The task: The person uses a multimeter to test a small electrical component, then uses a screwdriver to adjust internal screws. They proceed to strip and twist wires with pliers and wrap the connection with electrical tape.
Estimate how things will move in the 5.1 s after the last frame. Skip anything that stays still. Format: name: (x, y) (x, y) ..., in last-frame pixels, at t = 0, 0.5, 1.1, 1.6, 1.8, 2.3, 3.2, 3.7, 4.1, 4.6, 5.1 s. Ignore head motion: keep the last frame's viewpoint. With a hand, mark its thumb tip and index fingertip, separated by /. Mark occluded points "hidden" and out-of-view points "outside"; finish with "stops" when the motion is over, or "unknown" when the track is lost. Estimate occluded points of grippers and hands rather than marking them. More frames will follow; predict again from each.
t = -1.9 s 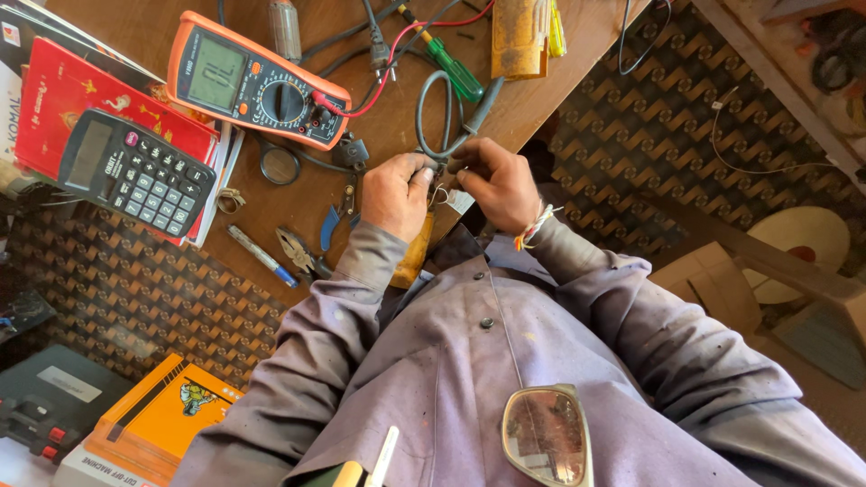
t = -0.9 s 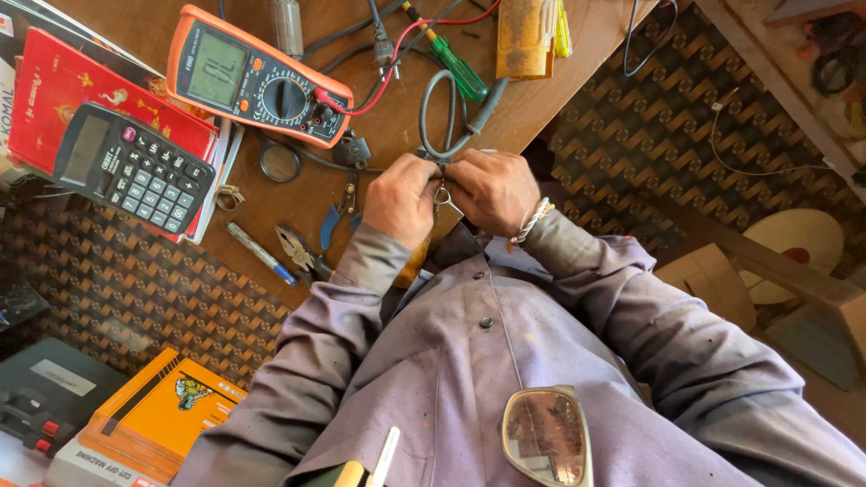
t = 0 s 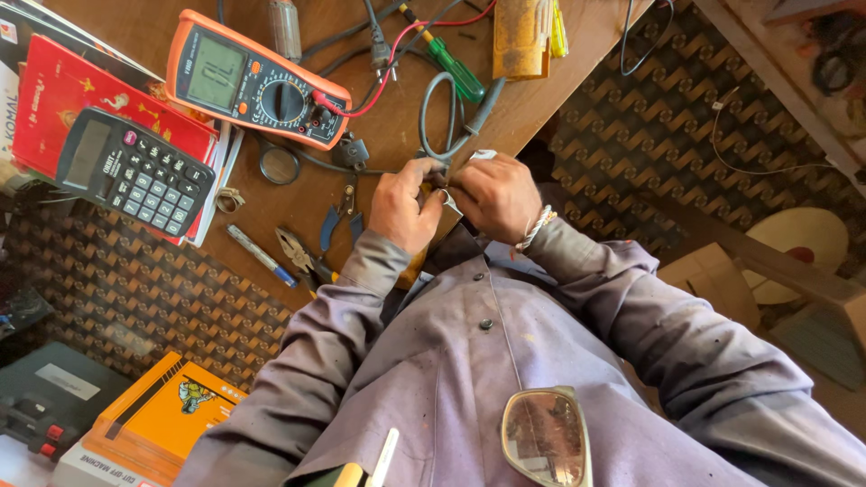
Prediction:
left hand: (441, 194)/(438, 170) (446, 192)/(446, 185) (444, 194)/(448, 188) (447, 195)/(447, 183) (443, 193)/(448, 184) (447, 194)/(448, 182) (449, 188)/(444, 183) (446, 194)/(452, 184) (457, 203)/(454, 198) stops
right hand: (454, 195)/(461, 187) (467, 193)/(467, 179) (460, 191)/(456, 196) (463, 198)/(465, 189) (456, 196)/(458, 192) (464, 195)/(468, 189) (468, 186)/(463, 188) (476, 205)/(452, 191) (462, 197)/(462, 191) (477, 208)/(463, 191) (485, 201)/(484, 173)

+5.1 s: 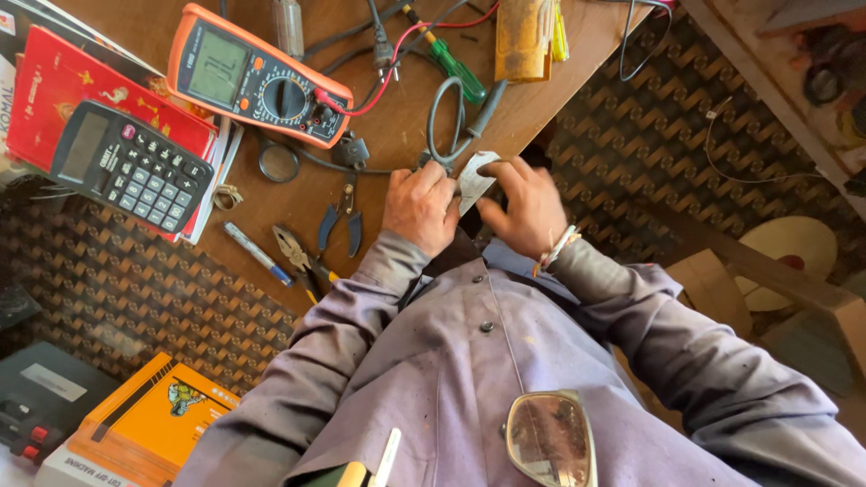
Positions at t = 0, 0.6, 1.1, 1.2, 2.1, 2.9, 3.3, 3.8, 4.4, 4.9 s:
right hand: (486, 200)/(485, 173) (474, 200)/(477, 186) (463, 198)/(464, 192) (474, 197)/(474, 187) (473, 204)/(474, 187) (465, 190)/(467, 181) (484, 201)/(487, 179) (473, 181)/(468, 200) (467, 190)/(474, 191) (473, 202)/(475, 183)

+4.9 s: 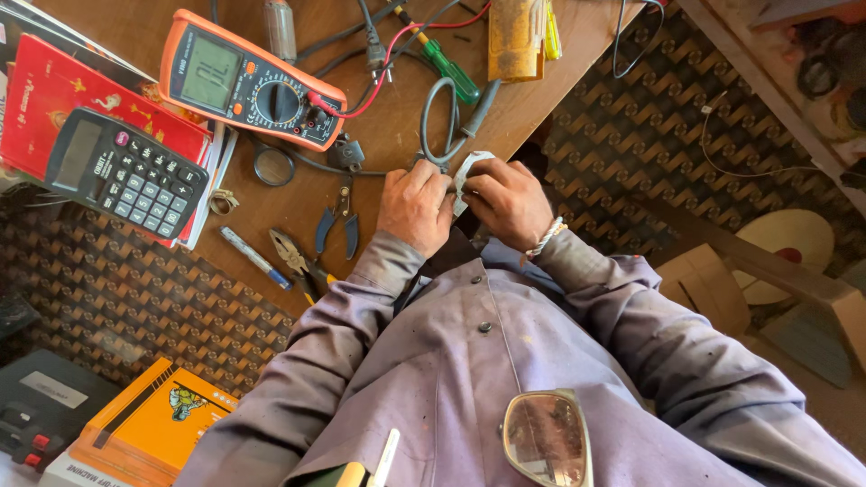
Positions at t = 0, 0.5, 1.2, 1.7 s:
right hand: (466, 202)/(468, 183) (474, 180)/(478, 197) (469, 183)/(469, 204) (458, 193)/(466, 191)

